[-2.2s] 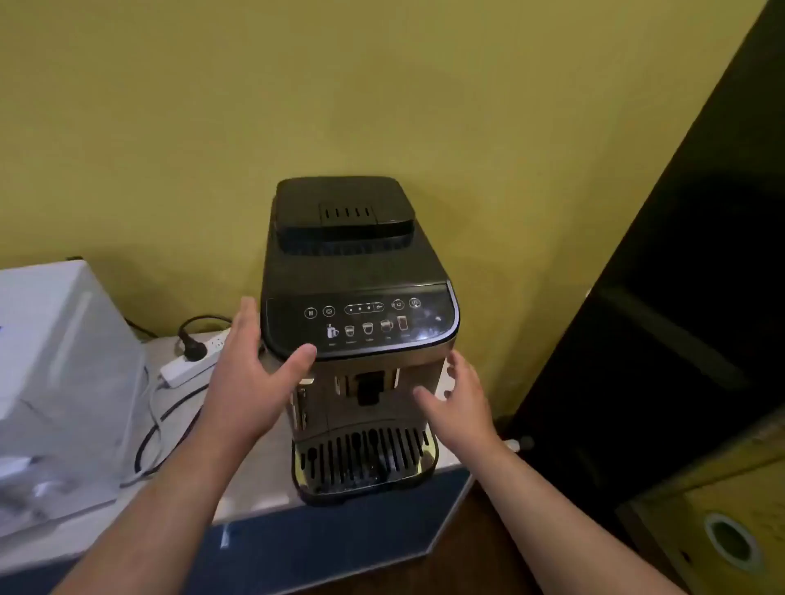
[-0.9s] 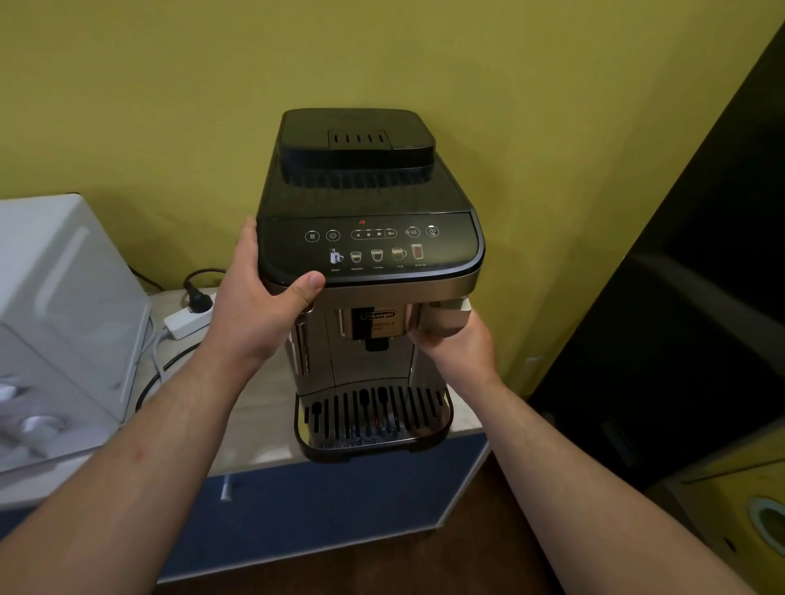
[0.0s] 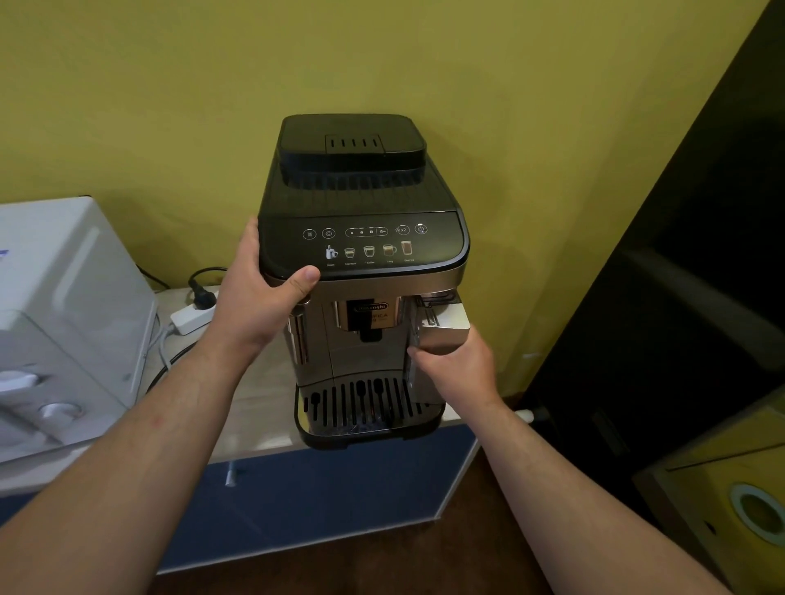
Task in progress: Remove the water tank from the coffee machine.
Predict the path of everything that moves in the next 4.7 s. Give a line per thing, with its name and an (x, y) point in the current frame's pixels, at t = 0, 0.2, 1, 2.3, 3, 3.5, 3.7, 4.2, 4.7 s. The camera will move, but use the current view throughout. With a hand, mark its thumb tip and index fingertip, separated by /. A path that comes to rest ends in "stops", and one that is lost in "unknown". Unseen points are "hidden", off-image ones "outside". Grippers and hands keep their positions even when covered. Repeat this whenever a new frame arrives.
clear water tank with silver front: (438, 345) (438, 346) (443, 357) (478, 406) (599, 490) (600, 490) (594, 484) (629, 418) (588, 338)
narrow translucent tank lid: (438, 299) (438, 301) (439, 309) (466, 348) (565, 426) (578, 434) (572, 416) (508, 372) (478, 353)
left hand: (317, 267)/(270, 215) (320, 264)/(268, 215) (319, 267)/(274, 213) (294, 276)/(240, 242) (609, 436)/(581, 466) (605, 457)/(612, 499) (604, 438)/(607, 475) (558, 364)/(523, 361) (519, 351)/(477, 329)
right hand: (409, 345)/(447, 332) (410, 349)/(446, 339) (416, 368)/(459, 346) (464, 479)/(505, 432) outside/(647, 567) outside/(652, 549) outside/(647, 540) (625, 541)/(672, 475) (581, 408)/(616, 372)

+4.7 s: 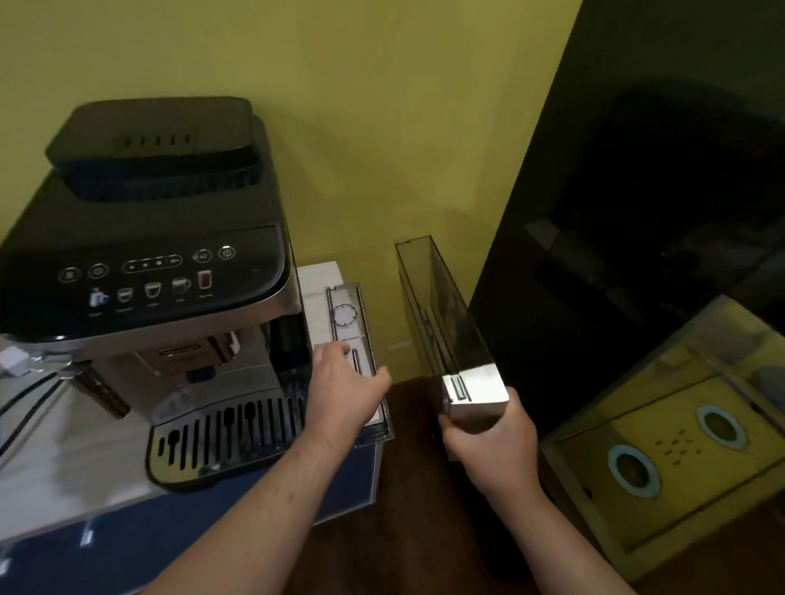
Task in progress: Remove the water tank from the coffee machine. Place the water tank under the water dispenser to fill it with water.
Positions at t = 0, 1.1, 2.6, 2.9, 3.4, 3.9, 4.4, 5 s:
clear water tank with silver front: (446, 343) (456, 330) outside outside outside outside outside outside
narrow translucent tank lid: (357, 361) (343, 347) (352, 380) stops
left hand: (384, 362)/(346, 339) (356, 350)/(336, 346) (569, 431)/(596, 388) outside outside outside outside outside
right hand: (436, 421)/(473, 377) (461, 393)/(487, 355) outside unknown

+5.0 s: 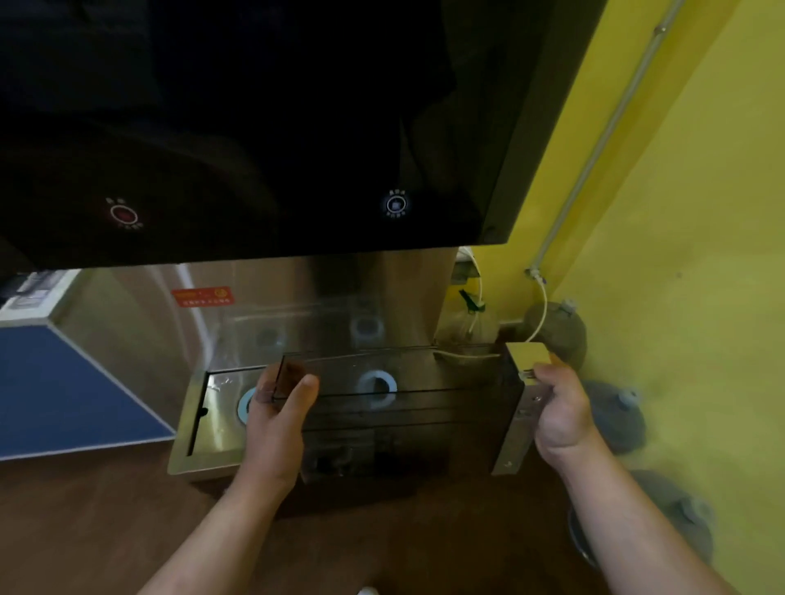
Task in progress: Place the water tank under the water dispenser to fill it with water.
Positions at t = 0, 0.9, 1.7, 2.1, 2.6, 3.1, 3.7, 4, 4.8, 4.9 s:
clear water tank with silver front: (407, 412) (402, 331) (406, 315) (403, 307) (410, 300) (412, 298) (410, 295) (411, 294) (407, 298) (405, 298)
left hand: (316, 370)/(311, 356) (295, 310)/(292, 319) (427, 284)/(408, 245) (299, 296)/(283, 290) (315, 282)/(332, 272) (317, 281)/(335, 276) (315, 276)/(335, 271) (316, 277)/(335, 271) (310, 286)/(328, 279) (310, 284)/(329, 278)
right hand: (532, 365)/(507, 359) (485, 270)/(481, 289) (484, 259)/(485, 268) (484, 251)/(479, 257) (493, 251)/(489, 257) (491, 248)/(481, 253) (493, 247)/(478, 254) (491, 245)/(483, 244) (487, 249)/(485, 257) (486, 243)/(476, 245)

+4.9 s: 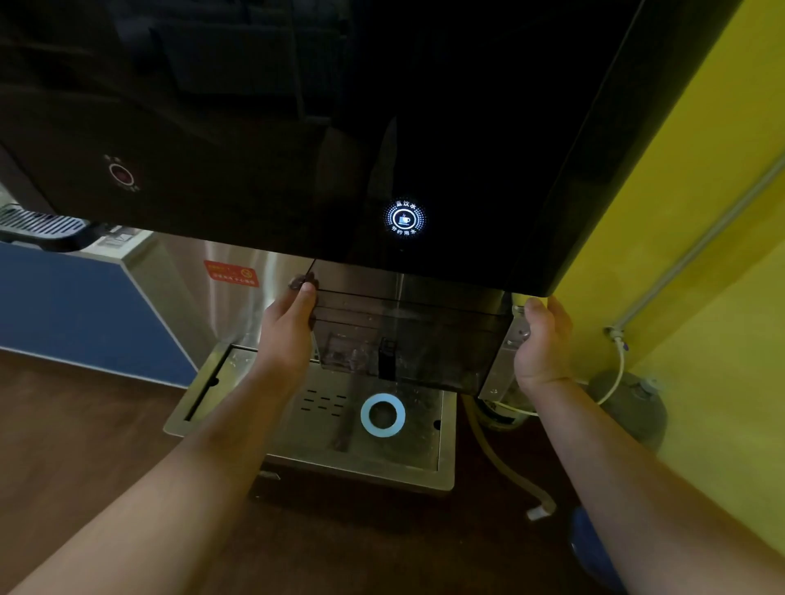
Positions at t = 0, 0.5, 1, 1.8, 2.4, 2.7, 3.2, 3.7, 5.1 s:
clear water tank with silver front: (411, 331) (408, 329) (404, 326) (405, 326) (406, 327) (402, 329) (404, 330) (408, 332) (342, 415)
left hand: (311, 289)/(329, 288) (308, 285)/(326, 280) (300, 283)/(318, 281) (303, 280)/(319, 279) (304, 283)/(321, 284) (296, 278)/(316, 282) (399, 320)/(389, 242) (397, 304)/(387, 214) (186, 385)/(213, 369)
right hand: (528, 291)/(518, 291) (527, 293)/(521, 308) (524, 292)/(506, 304) (523, 290)/(515, 302) (522, 291)/(515, 301) (526, 286)/(515, 303) (525, 284)/(514, 304) (526, 292)/(522, 314) (466, 361)/(450, 349)

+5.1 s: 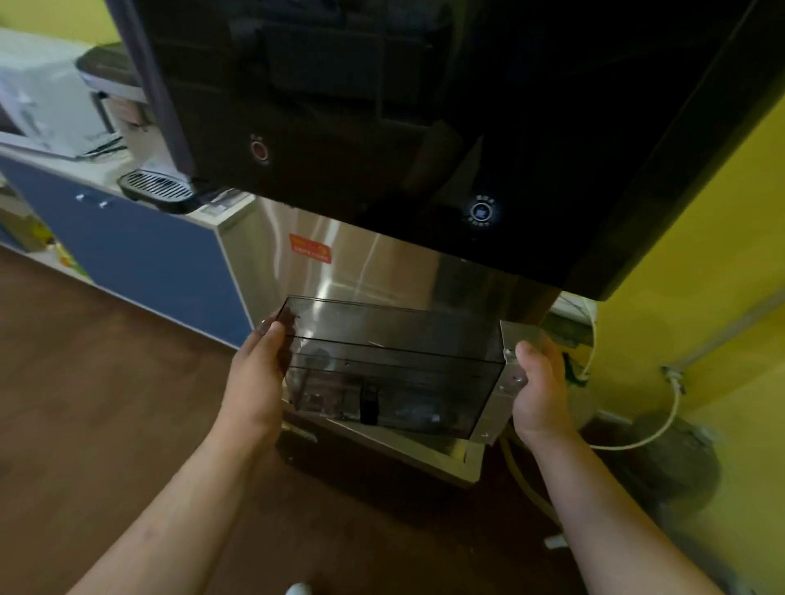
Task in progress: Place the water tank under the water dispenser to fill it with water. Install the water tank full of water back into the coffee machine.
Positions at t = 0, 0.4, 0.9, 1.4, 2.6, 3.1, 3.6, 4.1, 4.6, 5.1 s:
clear water tank with silver front: (399, 372) (302, 382) (128, 355) (15, 303) (29, 154) (93, 144) (112, 136) (113, 134) (134, 156) (128, 149)
narrow translucent tank lid: (226, 201) (226, 201) (226, 201) (226, 201) (226, 201) (226, 201) (226, 201) (232, 188) (239, 175) (241, 177)
left hand: (278, 324)/(300, 314) (156, 361)/(182, 340) outside outside outside (61, 152)/(64, 125) (79, 139)/(93, 122) (83, 138)/(95, 118) (90, 147)/(102, 129) (87, 146)/(96, 119)
right hand: (515, 345)/(502, 334) (414, 342)/(404, 327) (247, 309)/(245, 299) (136, 262)/(137, 256) (107, 147)/(97, 141) (143, 137)/(137, 134) (160, 134)/(154, 130) (159, 126)/(162, 130) (224, 181)/(229, 183) (234, 184)/(231, 184)

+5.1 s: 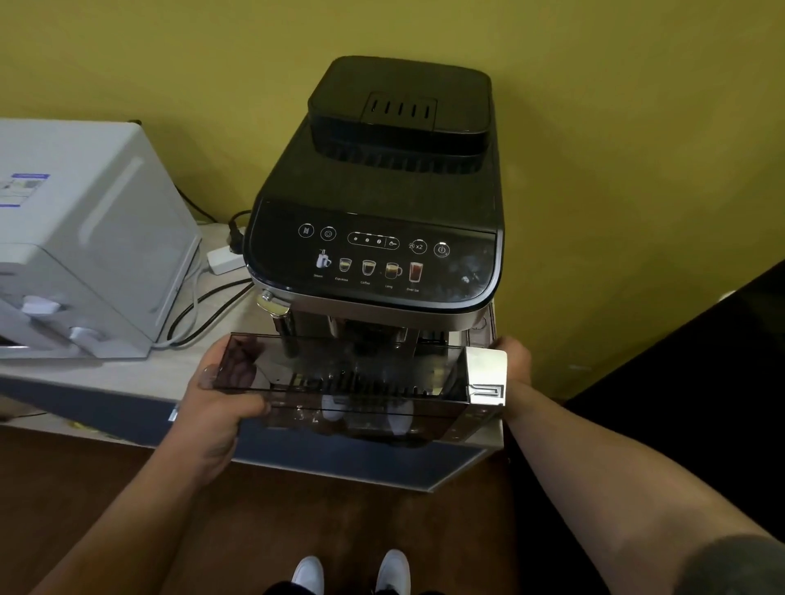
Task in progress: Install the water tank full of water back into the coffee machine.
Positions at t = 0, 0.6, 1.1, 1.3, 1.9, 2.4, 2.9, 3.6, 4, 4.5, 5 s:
clear water tank with silver front: (361, 390) (356, 388) (356, 394) (351, 399) (346, 391) (346, 397) (343, 398) (336, 400) (349, 397) (352, 395) (367, 447)
narrow translucent tank lid: (482, 331) (592, 331) (487, 372) (395, 392) (350, 368) (360, 374) (353, 373) (352, 374) (357, 370) (353, 371) (366, 404)
left hand: (271, 410)/(272, 347) (275, 412)/(270, 347) (272, 409)/(268, 347) (279, 400)/(275, 344) (264, 418)/(264, 341) (260, 415)/(268, 348) (258, 418)/(263, 351) (260, 419)/(264, 347) (268, 415)/(272, 345) (259, 422)/(269, 349) (264, 450)/(293, 373)
right hand: (495, 357)/(488, 359) (603, 342)/(602, 347) (491, 409)/(482, 400) (392, 408)/(382, 405) (332, 364)/(329, 370) (348, 379)/(342, 374) (348, 387)/(359, 358) (372, 412)/(393, 338) (449, 420)/(457, 349) (467, 449)/(456, 383) (481, 552)/(477, 448)

